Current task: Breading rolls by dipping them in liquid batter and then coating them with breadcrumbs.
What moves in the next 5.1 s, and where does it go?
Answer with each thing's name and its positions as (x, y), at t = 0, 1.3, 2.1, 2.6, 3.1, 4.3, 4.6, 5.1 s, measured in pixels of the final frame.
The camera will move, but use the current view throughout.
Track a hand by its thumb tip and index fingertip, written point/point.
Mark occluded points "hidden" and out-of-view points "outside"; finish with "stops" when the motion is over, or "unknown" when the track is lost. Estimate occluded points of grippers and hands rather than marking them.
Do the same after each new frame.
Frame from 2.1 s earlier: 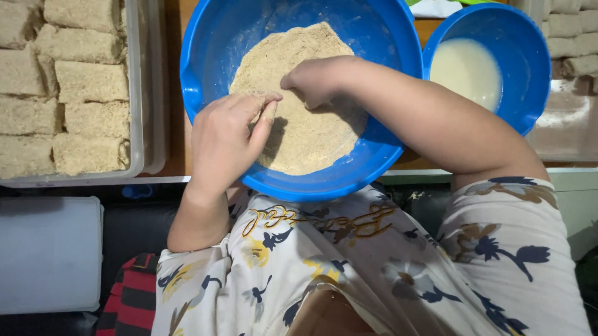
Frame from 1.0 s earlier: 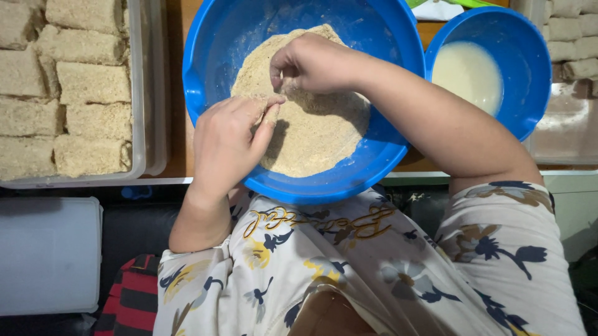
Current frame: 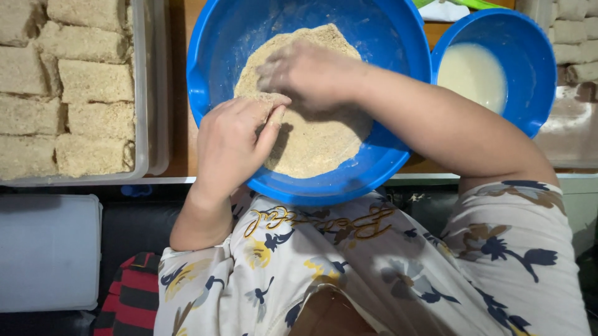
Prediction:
right hand: (293, 104)/(274, 92) (326, 75)/(298, 41) (336, 103)/(325, 93) (360, 151)/(356, 145) (290, 124)/(291, 111) (284, 129)/(291, 120) (312, 51)/(313, 31) (334, 162)/(307, 128)

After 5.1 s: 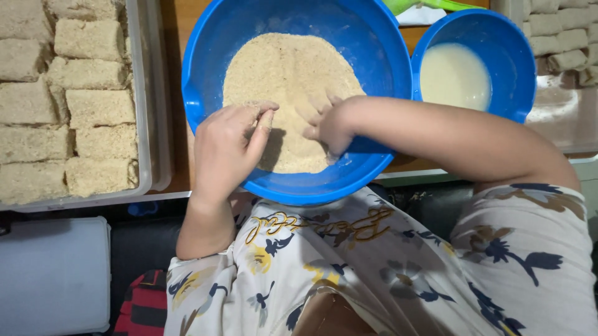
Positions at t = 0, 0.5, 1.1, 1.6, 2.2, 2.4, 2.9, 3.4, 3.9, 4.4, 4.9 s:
left hand: (271, 115)/(272, 108) (270, 114)/(270, 107) (272, 115)/(271, 109) (273, 111)/(273, 105) (271, 110)/(274, 103) (274, 112)/(275, 105) (274, 109)/(274, 100) (278, 117)/(277, 109) (296, 133)/(288, 127) (379, 75)/(383, 72) (529, 87)/(525, 84)
right hand: (329, 161)/(300, 130) (291, 133)/(271, 92) (281, 157)/(262, 139) (283, 91)/(266, 62) (295, 99)/(275, 56) (301, 115)/(289, 85) (325, 130)/(319, 122) (329, 101)/(322, 93) (329, 112)/(326, 108) (527, 56)/(508, 63) (532, 80)/(523, 90)

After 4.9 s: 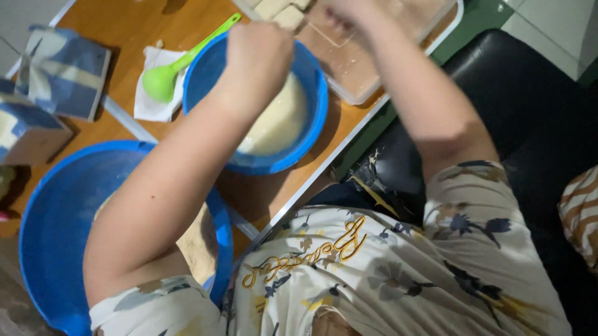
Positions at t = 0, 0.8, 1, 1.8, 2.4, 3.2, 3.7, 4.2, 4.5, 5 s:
small pale wrapped roll: hidden hidden (257, 11) (276, 74) (279, 72) (264, 22) (265, 24) (256, 21) (254, 22) (166, 116)
left hand: (281, 55)/(277, 55) (267, 49)/(252, 15) (267, 34)/(255, 4) (277, 86)/(268, 87) (275, 82)/(269, 83) (259, 29)/(260, 26) (255, 27)/(256, 19) (248, 21)/(255, 25) (246, 24)/(252, 29) (161, 136)/(157, 119)

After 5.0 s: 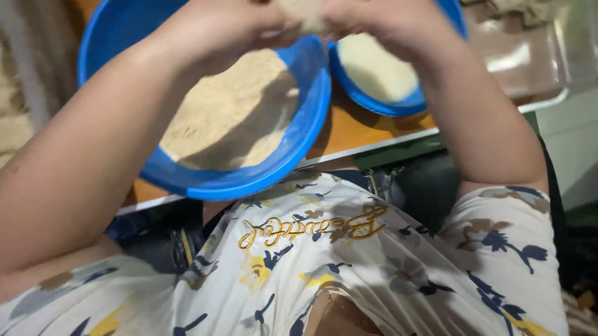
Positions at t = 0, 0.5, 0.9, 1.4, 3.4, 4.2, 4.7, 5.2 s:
small pale wrapped roll: (304, 14) (239, 105) (235, 109) (235, 109) hidden hidden (227, 84) (208, 75)
left hand: (291, 25)/(298, 8) (230, 110)/(229, 98) (225, 92)/(198, 69) (201, 48)/(199, 58) (204, 50)/(208, 61) (195, 52)/(195, 59) (206, 66)/(210, 77) (198, 91)/(196, 90)
right hand: (335, 20)/(332, 17) (242, 102)/(237, 94) (240, 86)/(242, 71) (219, 50)/(224, 70) unknown

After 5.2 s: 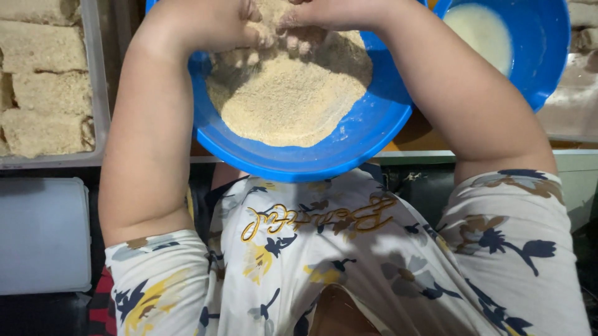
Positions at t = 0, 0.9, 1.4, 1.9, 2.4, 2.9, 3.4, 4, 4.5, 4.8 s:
left hand: (263, 40)/(258, 37) (259, 38)/(259, 28) (281, 33)/(258, 33) (284, 30)/(256, 30) (298, 31)/(264, 37) (294, 21)/(261, 13) (283, 41)/(271, 41) (248, 86)/(248, 77) (265, 98)/(263, 88) (271, 96)/(263, 91)
right hand: (288, 27)/(287, 29) (316, 27)/(302, 13) (314, 47)/(320, 27) (306, 47)/(314, 36) (296, 36)/(305, 38) (292, 21)/(290, 9) (307, 24)/(287, 7) (284, 123)/(261, 103) (291, 126)/(268, 109) (288, 116)/(267, 93)

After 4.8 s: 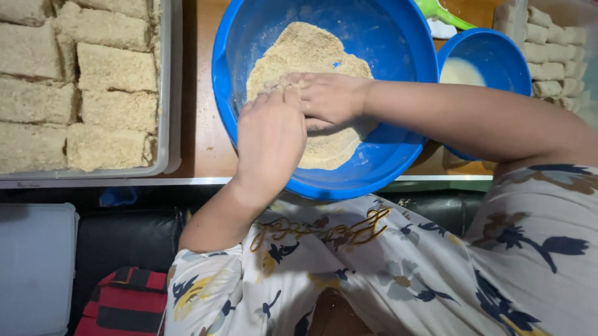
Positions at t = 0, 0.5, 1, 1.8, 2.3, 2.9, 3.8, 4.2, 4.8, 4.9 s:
small pale wrapped roll: hidden hidden hidden (309, 95) (322, 99) (322, 99) (322, 99) (327, 93) (333, 79) (334, 91)
left hand: (298, 112)/(290, 107) (294, 108)/(290, 105) (292, 106)/(288, 103) (297, 108)/(288, 102) (298, 104)/(289, 99) (300, 107)/(290, 100) (301, 107)/(292, 97) (302, 104)/(294, 88) stops
right hand: (301, 134)/(282, 114) (297, 128)/(284, 115) (301, 99)/(283, 74) (317, 115)/(294, 85) (314, 72)/(295, 42) (294, 113)/(271, 87) (303, 54)/(291, 43) (306, 83)/(302, 74) (324, 105)/(300, 73) (329, 108)/(305, 84)

